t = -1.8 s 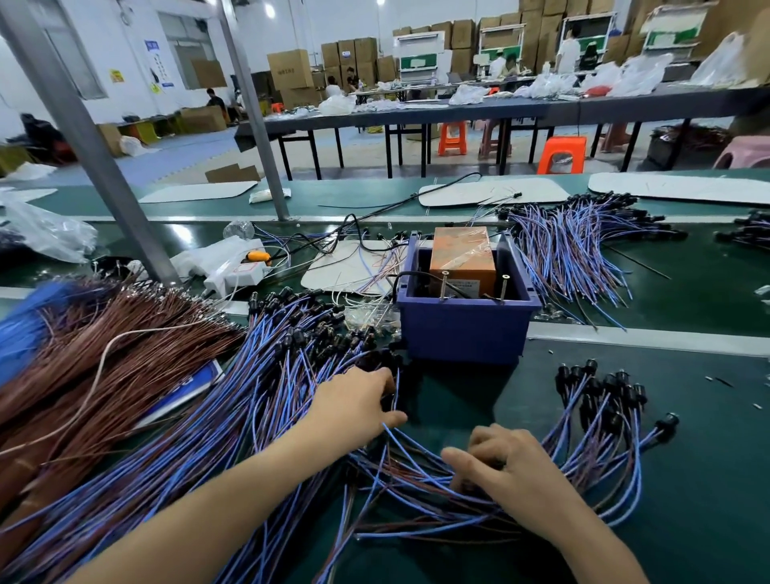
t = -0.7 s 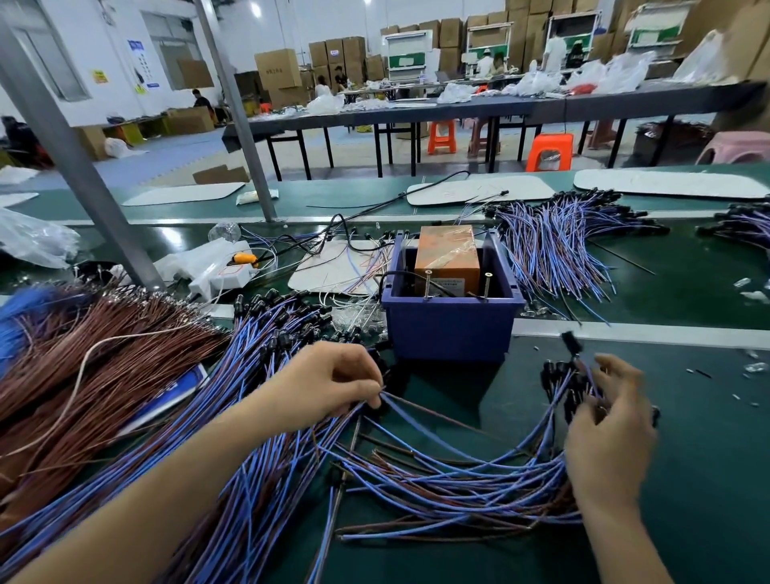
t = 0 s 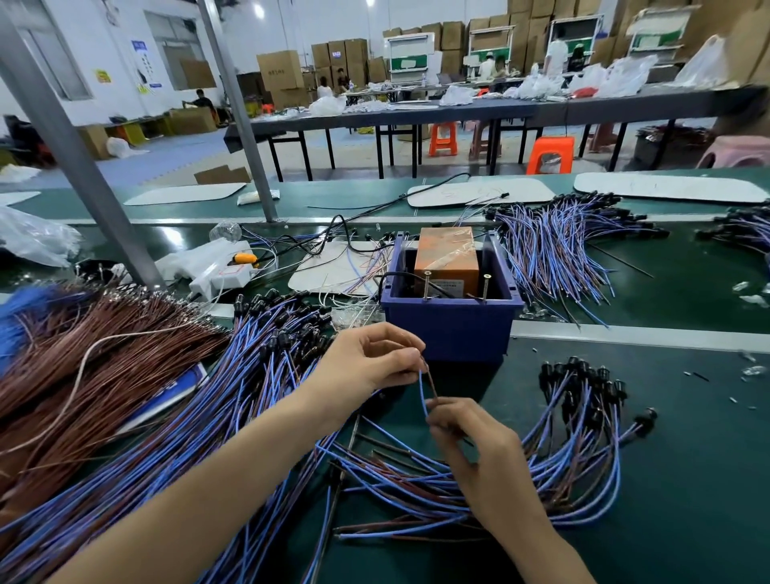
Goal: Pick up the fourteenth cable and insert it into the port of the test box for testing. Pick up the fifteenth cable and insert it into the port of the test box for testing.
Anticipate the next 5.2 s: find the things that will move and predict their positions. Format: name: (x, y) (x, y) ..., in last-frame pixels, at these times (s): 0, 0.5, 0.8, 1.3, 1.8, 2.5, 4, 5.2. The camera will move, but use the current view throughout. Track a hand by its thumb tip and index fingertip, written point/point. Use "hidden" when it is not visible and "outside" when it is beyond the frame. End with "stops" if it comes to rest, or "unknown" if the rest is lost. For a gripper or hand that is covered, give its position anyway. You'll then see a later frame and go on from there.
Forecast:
blue and brown cable with black socket: (463, 448) (476, 459) (488, 456) (508, 429) (504, 430) (500, 444) hidden hidden
blue and brown cable with black socket: hidden hidden hidden hidden hidden hidden (421, 474) (516, 419)
left hand: (417, 354)/(422, 347) (441, 381)/(459, 376) (431, 349)/(446, 339) (431, 317)/(446, 319) (427, 319)/(441, 321) (424, 329)/(442, 333) (442, 447)/(447, 446) (407, 362)/(413, 351)
right hand: (434, 431)/(428, 424) (467, 404)/(457, 394) (493, 393)/(483, 371) (509, 391)/(499, 354) (501, 394)/(491, 356) (502, 396)/(483, 357) (489, 397)/(475, 407) (549, 402)/(580, 371)

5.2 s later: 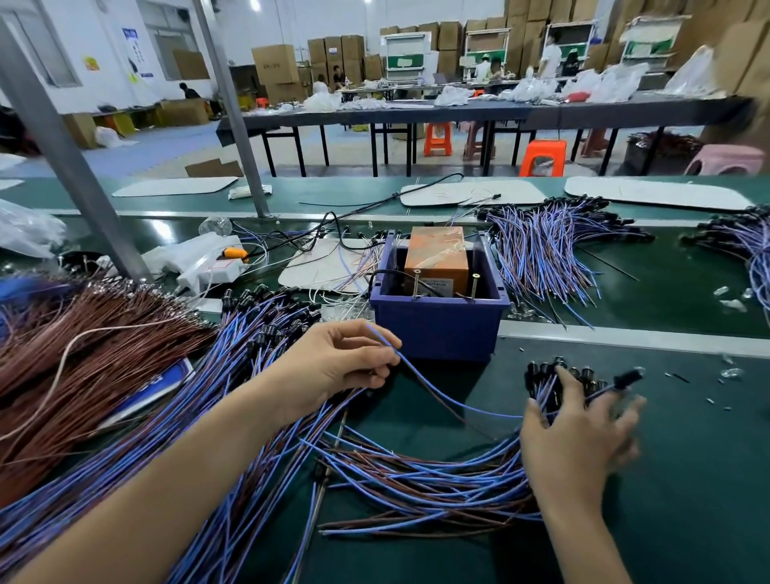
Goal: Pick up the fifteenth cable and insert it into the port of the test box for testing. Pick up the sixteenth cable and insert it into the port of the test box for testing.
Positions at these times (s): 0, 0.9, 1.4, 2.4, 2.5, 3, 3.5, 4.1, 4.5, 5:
blue and brown cable with black socket: (499, 417) (468, 425) (455, 430) (476, 416) (478, 411) (506, 422) (509, 425) (518, 417) stops
left hand: (394, 360)/(400, 348) (446, 344)/(448, 337) (419, 340)/(426, 332) (389, 311)/(407, 299) (389, 312)/(407, 299) (399, 318)/(415, 306) (409, 328)/(423, 307) (418, 336)/(428, 305) stops
right hand: (533, 401)/(564, 371) (464, 395)/(453, 357) (438, 416)/(433, 440) (424, 425)/(436, 464) (436, 413)/(433, 448) (520, 378)/(500, 373) (519, 386)/(501, 383) (545, 390)/(528, 378) (549, 391)/(531, 381) (547, 393)/(527, 388)

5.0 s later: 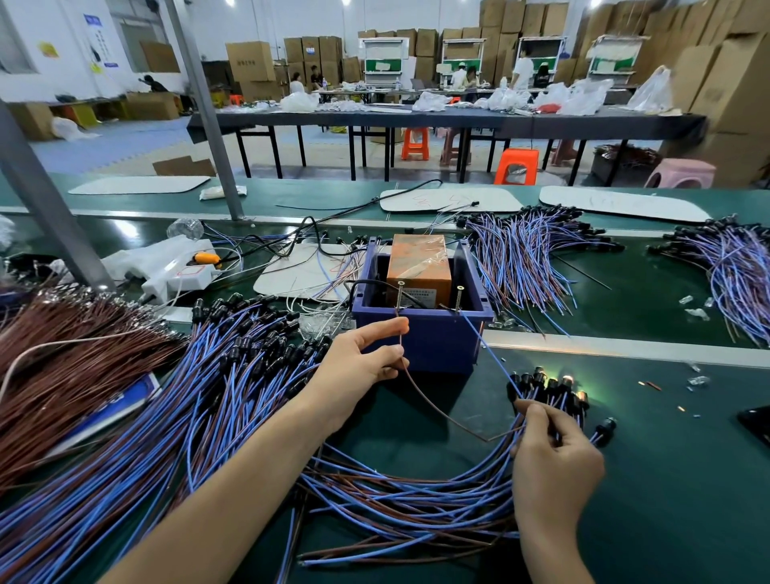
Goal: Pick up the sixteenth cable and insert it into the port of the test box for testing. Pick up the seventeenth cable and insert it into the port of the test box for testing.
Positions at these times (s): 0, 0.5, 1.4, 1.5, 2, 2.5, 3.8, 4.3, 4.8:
blue and brown cable with black socket: hidden hidden (269, 394) (291, 381) (453, 400) (489, 440) (476, 446) (478, 439) (480, 437)
left hand: (400, 348)/(410, 320) (331, 302)/(348, 310) (322, 338)/(329, 335) (352, 351)/(356, 347) (405, 402)/(409, 403) (361, 367)/(365, 366) (391, 340)/(387, 341) stops
right hand: (532, 407)/(512, 402) (505, 416)/(491, 433) (441, 420)/(420, 434) (447, 418)/(415, 400) (533, 393)/(530, 390) (547, 421)/(538, 395) (484, 412)/(474, 388) (478, 416)/(467, 392) (479, 416)/(469, 392)

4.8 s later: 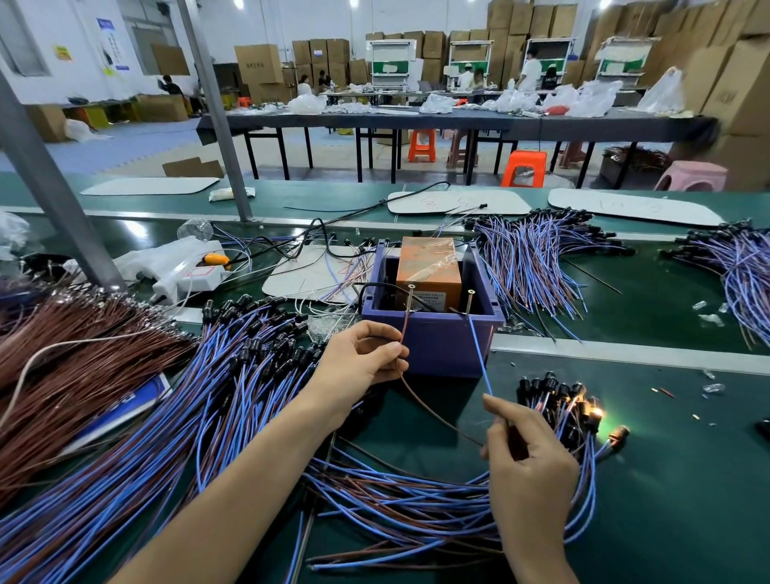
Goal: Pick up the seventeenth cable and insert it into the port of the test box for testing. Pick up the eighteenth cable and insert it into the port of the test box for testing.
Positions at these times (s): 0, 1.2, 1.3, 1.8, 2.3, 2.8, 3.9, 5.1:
blue and brown cable with black socket: hidden (305, 437) (332, 428) (479, 415) (499, 433) (475, 441) (489, 440) (471, 443)
left hand: (398, 347)/(400, 340) (357, 391)/(357, 390) (382, 394)/(383, 396) (387, 408)/(394, 413) (380, 323)/(381, 315) (425, 346)/(428, 334) (416, 345)/(429, 345) (371, 289)/(416, 307)
right hand: (490, 422)/(481, 397) (423, 442)/(408, 448) (427, 437)/(406, 418) (560, 405)/(579, 406) (555, 427)/(561, 402) (454, 427)/(438, 390) (469, 418)/(467, 381) (459, 412)/(453, 429)

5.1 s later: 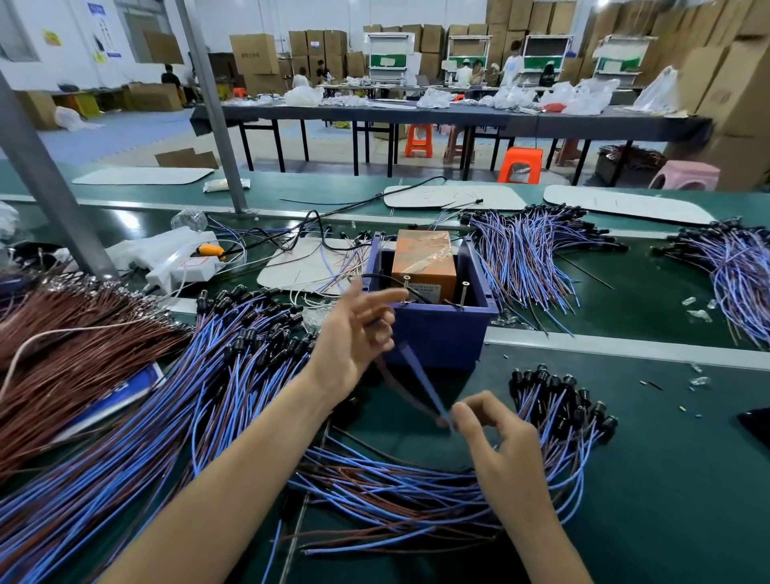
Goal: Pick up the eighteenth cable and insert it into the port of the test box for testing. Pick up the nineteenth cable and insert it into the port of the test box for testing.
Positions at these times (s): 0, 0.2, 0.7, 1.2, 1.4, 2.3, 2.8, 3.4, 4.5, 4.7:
blue and brown cable with black socket: (463, 431) (475, 479) hidden hidden hidden hidden hidden hidden hidden hidden
blue and brown cable with black socket: hidden hidden (285, 449) (311, 445) (348, 430) (396, 435) (484, 436) (492, 445) (477, 434) (478, 436)
blue and brown cable with black socket: hidden hidden hidden hidden hidden (352, 480) (341, 467) stops
left hand: (366, 279)/(411, 298) (283, 234)/(346, 252) (346, 397)/(331, 383) (371, 396)/(369, 380) (407, 404)/(411, 395) (434, 410)/(435, 409) (369, 419)/(369, 426) (407, 360)/(405, 349) (429, 341)/(428, 336) (425, 343)/(426, 331)
right hand: (452, 401)/(446, 418) (444, 410)/(432, 433) (404, 439)/(422, 480) (405, 434)/(397, 429) (409, 432)/(399, 396) (488, 389)/(462, 386) (592, 384)/(586, 393) (542, 389)/(579, 364) (476, 401)/(468, 372) (477, 403)/(465, 377)

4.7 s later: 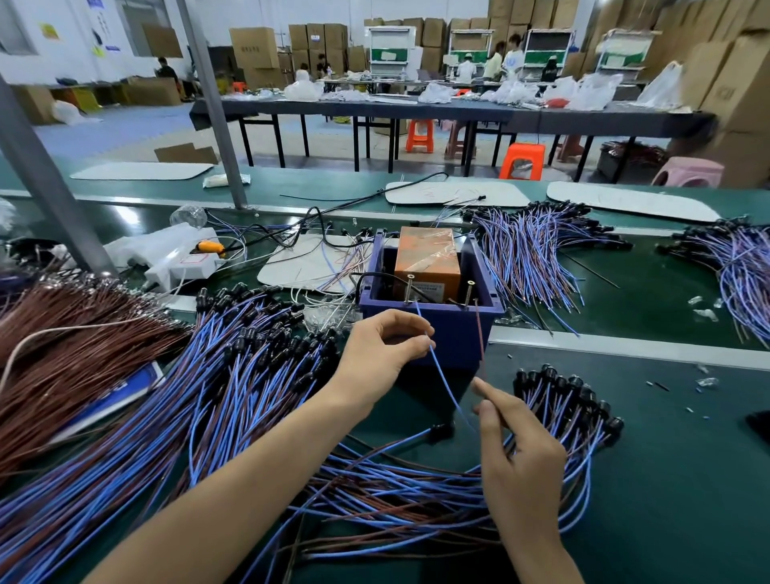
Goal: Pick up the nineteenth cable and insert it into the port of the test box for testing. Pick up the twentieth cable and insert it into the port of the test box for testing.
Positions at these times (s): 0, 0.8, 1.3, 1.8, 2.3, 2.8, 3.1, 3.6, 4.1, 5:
blue and brown cable with black socket: (484, 440) (479, 436) (478, 437) (479, 440) (481, 476) (457, 477) hidden hidden hidden hidden
blue and brown cable with black socket: (343, 470) (343, 470) (343, 470) (343, 470) (344, 473) (381, 452) (418, 419) (518, 431) (484, 458) (492, 442)
left hand: (429, 344)/(430, 332) (419, 345)/(422, 331) (418, 346)/(419, 335) (415, 347)/(420, 341) (412, 457)/(401, 440) (439, 404)/(461, 383) (445, 411)/(455, 378) (381, 375)/(387, 381) (432, 361)/(439, 360) (417, 336)/(418, 330)
right hand: (483, 406)/(471, 379) (469, 409)/(455, 387) (467, 409)/(455, 386) (466, 410)/(454, 385) (468, 408)/(441, 447) (469, 407)/(446, 381) (505, 389)/(491, 365) (592, 428)/(631, 386) (483, 396)/(489, 360) (451, 410)/(473, 355)

